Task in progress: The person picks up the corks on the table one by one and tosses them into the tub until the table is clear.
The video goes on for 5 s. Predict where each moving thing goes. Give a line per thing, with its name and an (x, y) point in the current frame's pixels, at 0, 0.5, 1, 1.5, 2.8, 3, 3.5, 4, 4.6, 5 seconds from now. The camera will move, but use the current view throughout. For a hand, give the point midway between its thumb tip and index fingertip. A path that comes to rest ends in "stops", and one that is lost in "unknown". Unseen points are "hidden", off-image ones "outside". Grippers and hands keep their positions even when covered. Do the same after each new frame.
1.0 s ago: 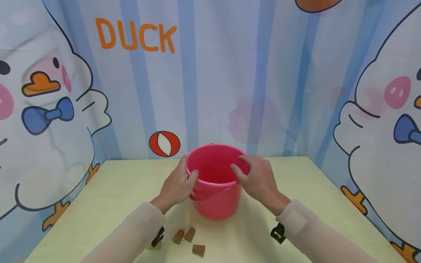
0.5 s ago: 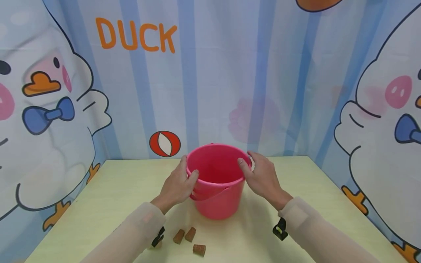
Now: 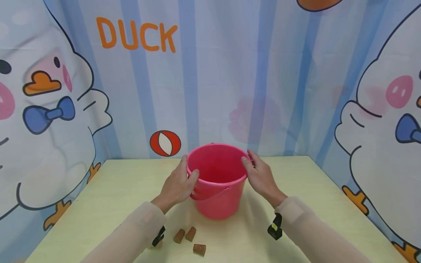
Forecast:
pale beige cork: (158, 244) (158, 244) (158, 244) (158, 244) (158, 244) (158, 244) (158, 244) (158, 241) (160, 234) (168, 223)
left hand: (195, 161) (196, 161) (192, 158) (188, 166) (174, 218) (171, 227) (163, 234) (162, 234) (165, 228) (174, 218)

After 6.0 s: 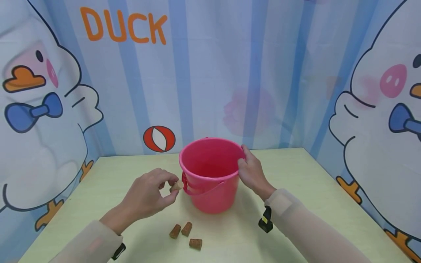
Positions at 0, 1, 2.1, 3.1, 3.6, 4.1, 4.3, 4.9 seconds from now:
pale beige cork: (177, 187) (191, 169) (203, 165) hidden hidden hidden hidden hidden
left hand: (181, 184) (193, 169) (203, 166) (191, 168) (185, 181) (184, 199) (184, 205) (181, 220)

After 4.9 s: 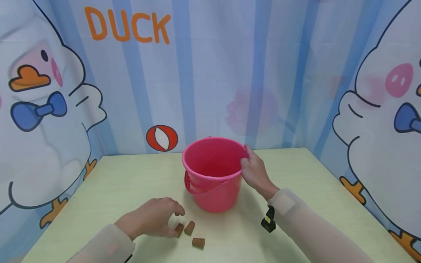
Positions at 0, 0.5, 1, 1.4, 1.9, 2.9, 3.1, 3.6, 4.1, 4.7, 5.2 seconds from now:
brown cork: (178, 230) (178, 230) (178, 230) (179, 227) (183, 217) (188, 198) (189, 193) (195, 184) (201, 172) (206, 164) (207, 168)
left hand: (184, 219) (184, 223) (182, 225) (183, 223) (186, 216) (191, 195) (193, 191) (196, 184) (201, 175) (207, 168) (208, 165)

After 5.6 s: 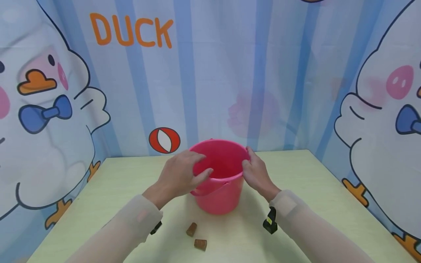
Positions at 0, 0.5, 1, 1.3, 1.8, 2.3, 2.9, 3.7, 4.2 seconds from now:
left hand: (208, 163) (198, 166) (193, 175) (189, 183) (190, 198) (194, 210) (197, 222) stops

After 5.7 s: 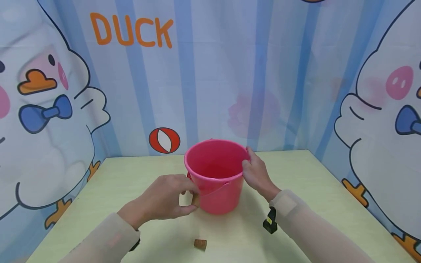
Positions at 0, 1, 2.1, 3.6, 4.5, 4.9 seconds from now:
brown cork: (195, 200) (201, 177) (208, 165) hidden hidden hidden
left hand: (198, 198) (202, 178) (208, 167) (204, 177) (206, 198) (207, 209)

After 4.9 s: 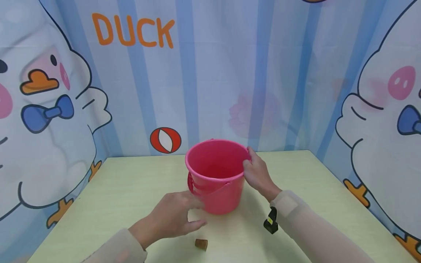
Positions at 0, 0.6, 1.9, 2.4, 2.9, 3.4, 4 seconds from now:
brown cork: (201, 245) (201, 245) (201, 244) (202, 241) (204, 232) (205, 226) (206, 210)
left hand: (208, 209) (208, 225) (203, 238) (204, 236) (206, 229) (208, 224) (209, 209)

